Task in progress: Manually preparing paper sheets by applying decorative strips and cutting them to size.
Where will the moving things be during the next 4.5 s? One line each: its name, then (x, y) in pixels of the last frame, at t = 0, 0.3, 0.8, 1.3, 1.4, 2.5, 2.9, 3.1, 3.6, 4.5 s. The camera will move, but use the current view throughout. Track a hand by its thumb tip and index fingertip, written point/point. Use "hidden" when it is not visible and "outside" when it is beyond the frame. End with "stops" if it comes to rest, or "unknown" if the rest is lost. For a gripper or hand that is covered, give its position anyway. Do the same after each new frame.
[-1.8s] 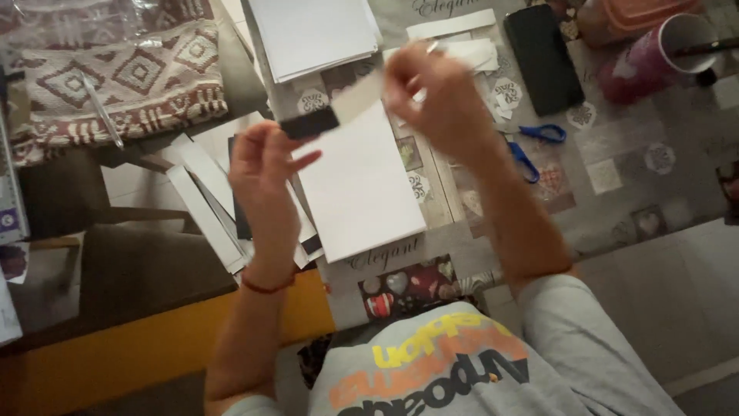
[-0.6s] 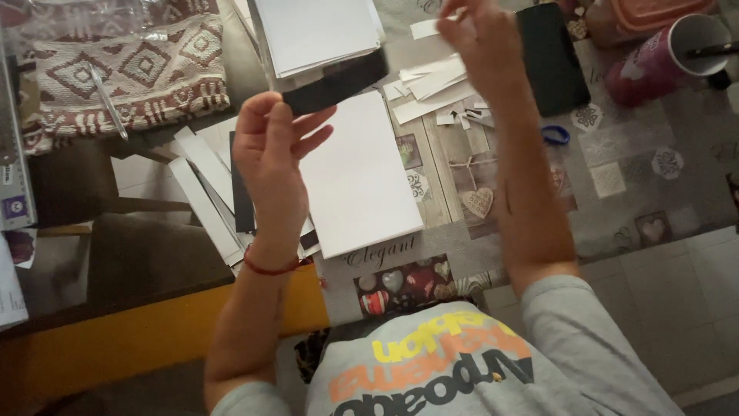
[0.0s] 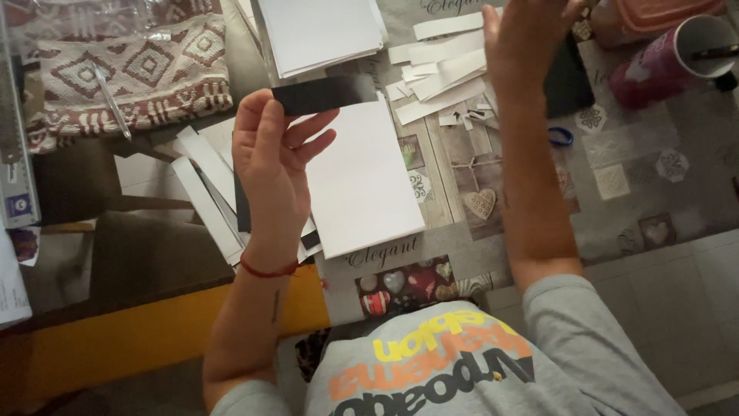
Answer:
black adhesive strip: (326, 95) (324, 100) (328, 96) (300, 102) (303, 104) (339, 143) (344, 147) (345, 146) (347, 147) (344, 133)
left hand: (273, 108)/(278, 103) (272, 112)/(278, 109) (272, 111)/(278, 104) (248, 132)/(255, 127) (246, 134)/(254, 132) (293, 151)/(294, 152) (294, 154)/(299, 162) (296, 154)/(302, 162) (296, 153)/(298, 161) (301, 142)/(297, 141)
right hand: (484, 9)/outside (474, 52)/outside (384, 110)/(387, 40) (335, 140)/(340, 71) (339, 106)/(342, 76) (387, 132)/(387, 128) (384, 129)/(385, 135) (387, 135)/(389, 142) (392, 127)/(394, 134) (388, 119)/(386, 117)

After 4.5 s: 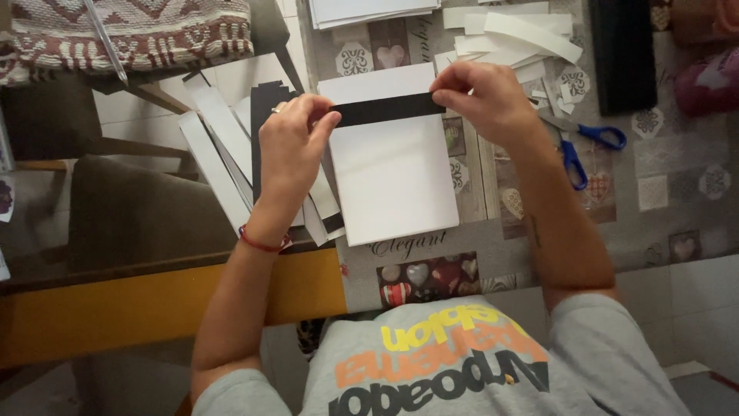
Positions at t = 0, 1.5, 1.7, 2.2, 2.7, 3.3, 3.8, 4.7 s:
left hand: (338, 115)/(333, 112) (332, 103)/(319, 113) stops

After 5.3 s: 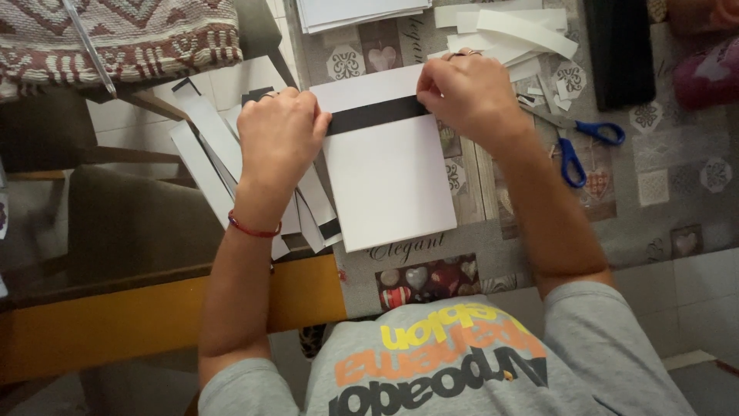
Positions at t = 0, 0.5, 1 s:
left hand: (327, 113)/(308, 119) (305, 117)/(291, 109) (361, 170)/(346, 118)
right hand: (420, 93)/(426, 96) (412, 105)/(421, 71) (354, 191)/(362, 121)

